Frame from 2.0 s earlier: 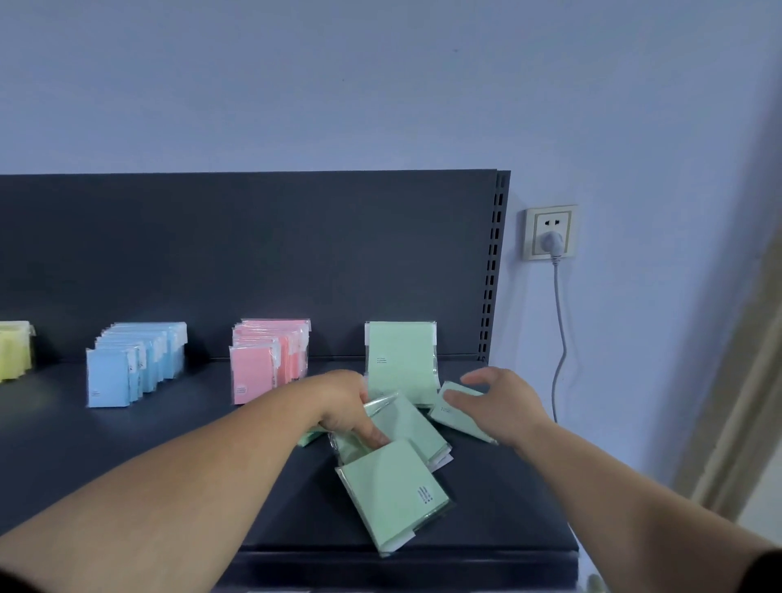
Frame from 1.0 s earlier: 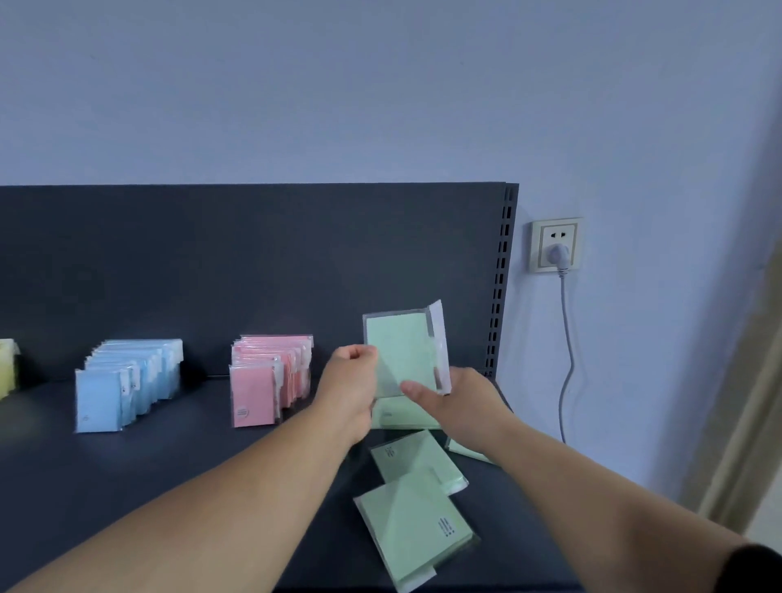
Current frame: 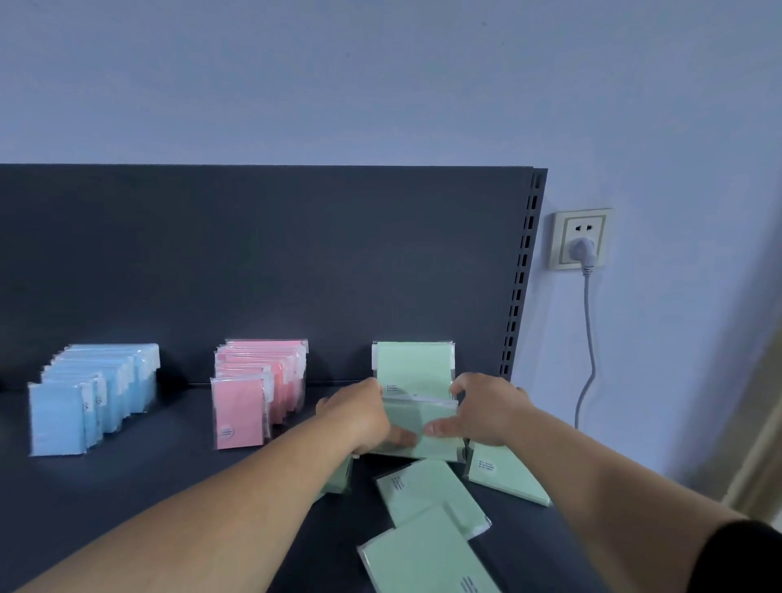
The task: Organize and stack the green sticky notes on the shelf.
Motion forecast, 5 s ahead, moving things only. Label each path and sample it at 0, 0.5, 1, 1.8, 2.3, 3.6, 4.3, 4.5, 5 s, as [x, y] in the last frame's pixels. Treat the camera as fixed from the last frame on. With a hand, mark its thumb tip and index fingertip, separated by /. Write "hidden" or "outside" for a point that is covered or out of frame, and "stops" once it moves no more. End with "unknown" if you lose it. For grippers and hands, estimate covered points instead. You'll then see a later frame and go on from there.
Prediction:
green sticky note packs in clear wrap: [418, 428] [421, 391] [422, 398] [441, 406] [411, 391] [415, 375] [425, 381] [428, 382] [429, 400]
green sticky note pack with small label: [506, 473] [506, 473] [506, 473] [506, 473] [506, 473] [506, 473] [524, 474] stops
left hand: [424, 438]/[384, 400] [399, 398]/[389, 355] [395, 408]/[398, 352] [372, 376]/[375, 361] [392, 372]/[370, 349] [392, 366]/[363, 354] [397, 362]/[370, 329] [412, 372]/[406, 338] [434, 413]/[414, 357]
right hand: [422, 425]/[454, 389] [434, 401]/[441, 358] [438, 407]/[442, 369] [471, 393]/[469, 390] [431, 394]/[462, 370] [448, 403]/[451, 377] [485, 472]/[510, 421] [483, 469]/[507, 426] [481, 472]/[504, 438]

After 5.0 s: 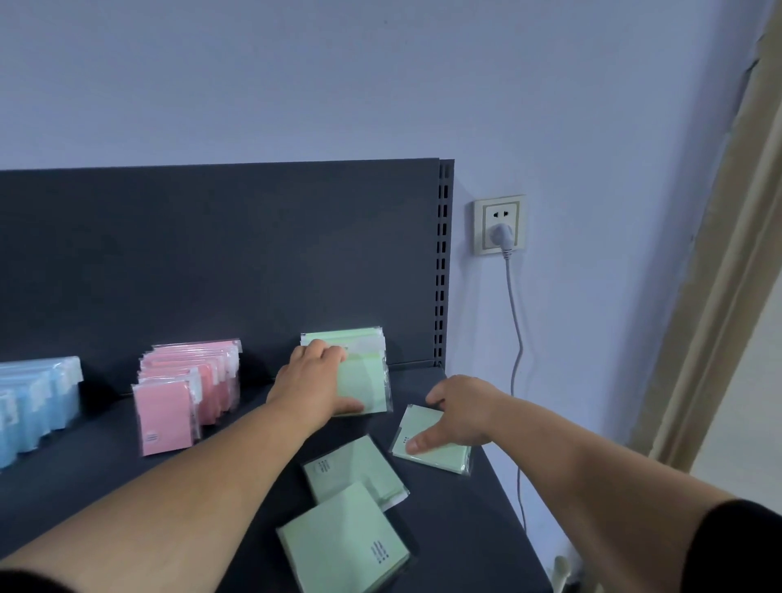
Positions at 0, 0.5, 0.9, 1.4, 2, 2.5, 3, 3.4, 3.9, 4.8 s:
green sticky note packs in clear wrap: [352, 384] [350, 386] [354, 369] [352, 366] [347, 364] [339, 361] stops
green sticky note pack with small label: [433, 440] [429, 439] [425, 437] [421, 435] [422, 437] [424, 421] [442, 390] [420, 378] [333, 415] [338, 407]
green sticky note pack with small label: [354, 471] [354, 471] [354, 471] [354, 471] [354, 471] [357, 473] [350, 434] [360, 394] [298, 410] hidden
left hand: [366, 398]/[346, 347] [353, 395]/[342, 344] [348, 351]/[359, 335] [348, 352]/[347, 332] [339, 359]/[337, 325] [356, 484]/[334, 453] [343, 418]/[334, 404] [344, 387]/[341, 375] [296, 384]/[314, 380] [276, 464]/[263, 403]
right hand: [405, 447]/[432, 415] [401, 444]/[429, 410] [396, 443]/[421, 408] [393, 440]/[416, 406] [397, 451]/[431, 423] [423, 403]/[417, 394] [450, 387]/[447, 391] [431, 373]/[422, 381] [345, 393]/[350, 387] [355, 405]/[366, 377]

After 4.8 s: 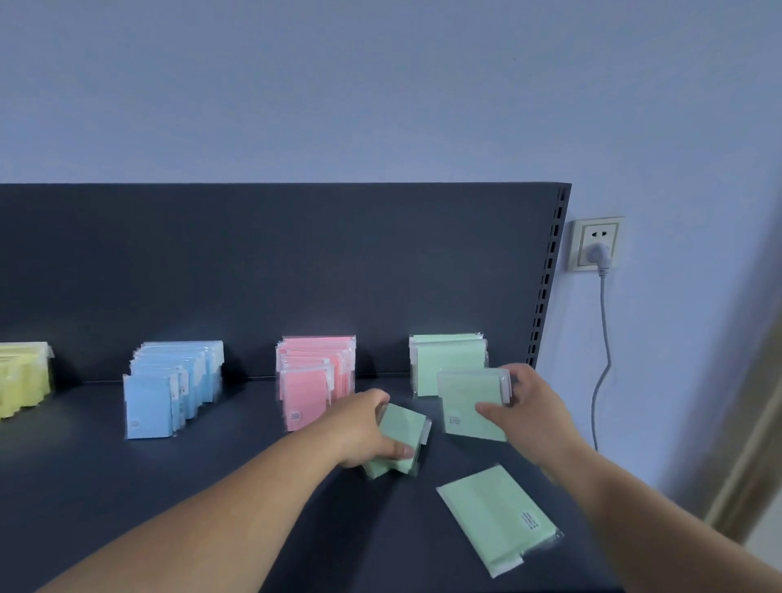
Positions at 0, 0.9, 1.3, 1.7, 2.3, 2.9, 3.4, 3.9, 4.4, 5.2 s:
green sticky note pack with small label: [473, 403] [527, 412] [520, 436] [501, 452] hidden hidden hidden hidden hidden hidden
green sticky note pack with white tab: [497, 516] [504, 504] [488, 420] [486, 419] [477, 421] [477, 425] [495, 422] [483, 414] [477, 398] [457, 360]
bunch of small green sticky note packs: [398, 439] [420, 461] [420, 461] [420, 461] [405, 439] [407, 448] [414, 452] [454, 433] [450, 422] [457, 385]
left hand: [413, 449]/[386, 394] [503, 482]/[484, 458] [505, 392]/[478, 339] [487, 390]/[502, 378] [400, 476]/[379, 418] [441, 452]/[395, 401] [437, 464]/[405, 420] [487, 449]/[453, 397] [471, 451]/[433, 366] [454, 399]/[428, 359]
right hand: [479, 404]/[490, 379] [536, 402]/[535, 393] [500, 415]/[503, 397] [499, 436]/[504, 407] [490, 420]/[494, 397] [489, 423]/[493, 400] [508, 416]/[516, 402] [491, 401]/[480, 401] [462, 432]/[478, 386] [457, 409]/[469, 371]

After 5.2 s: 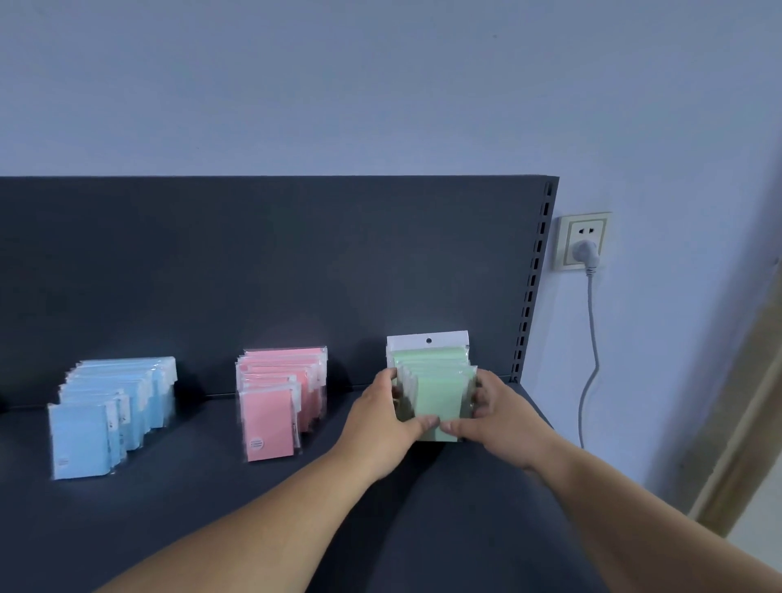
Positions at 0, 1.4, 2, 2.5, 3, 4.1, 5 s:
left hand: [436, 418]/[406, 372] [451, 425]/[419, 358] [439, 406]/[390, 353] [457, 387]/[391, 351] [442, 399]/[377, 358] [451, 398]/[384, 358] [483, 422]/[406, 357]
right hand: [438, 429]/[451, 385] [440, 424]/[455, 363] [433, 414]/[459, 344] [434, 410]/[452, 352] [441, 441]/[464, 350] [441, 435]/[468, 345] [437, 444]/[465, 346]

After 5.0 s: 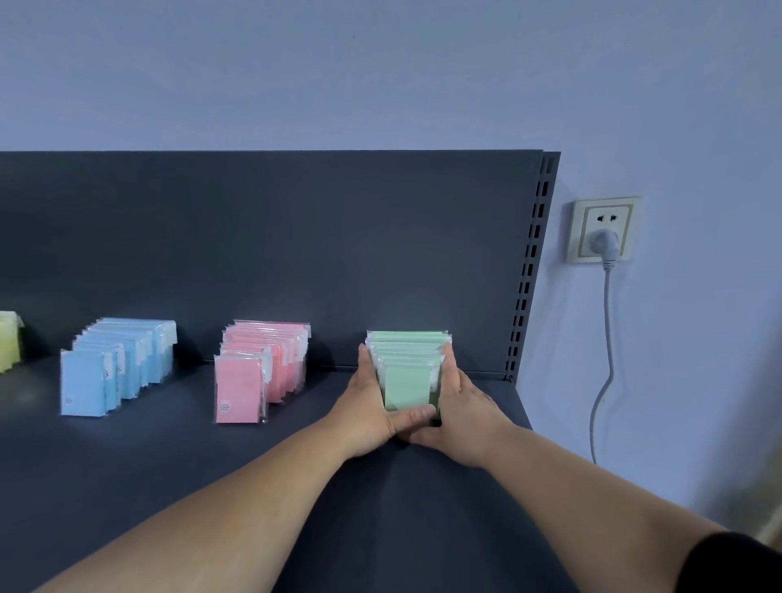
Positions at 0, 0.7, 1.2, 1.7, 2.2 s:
left hand: [442, 414]/[384, 341] [398, 397]/[342, 329] [246, 401]/[221, 354] [221, 403]/[227, 352] [220, 408]/[225, 350]
right hand: [398, 432]/[446, 335] [407, 420]/[462, 320] [269, 405]/[314, 338] [237, 419]/[285, 358] [254, 422]/[291, 361]

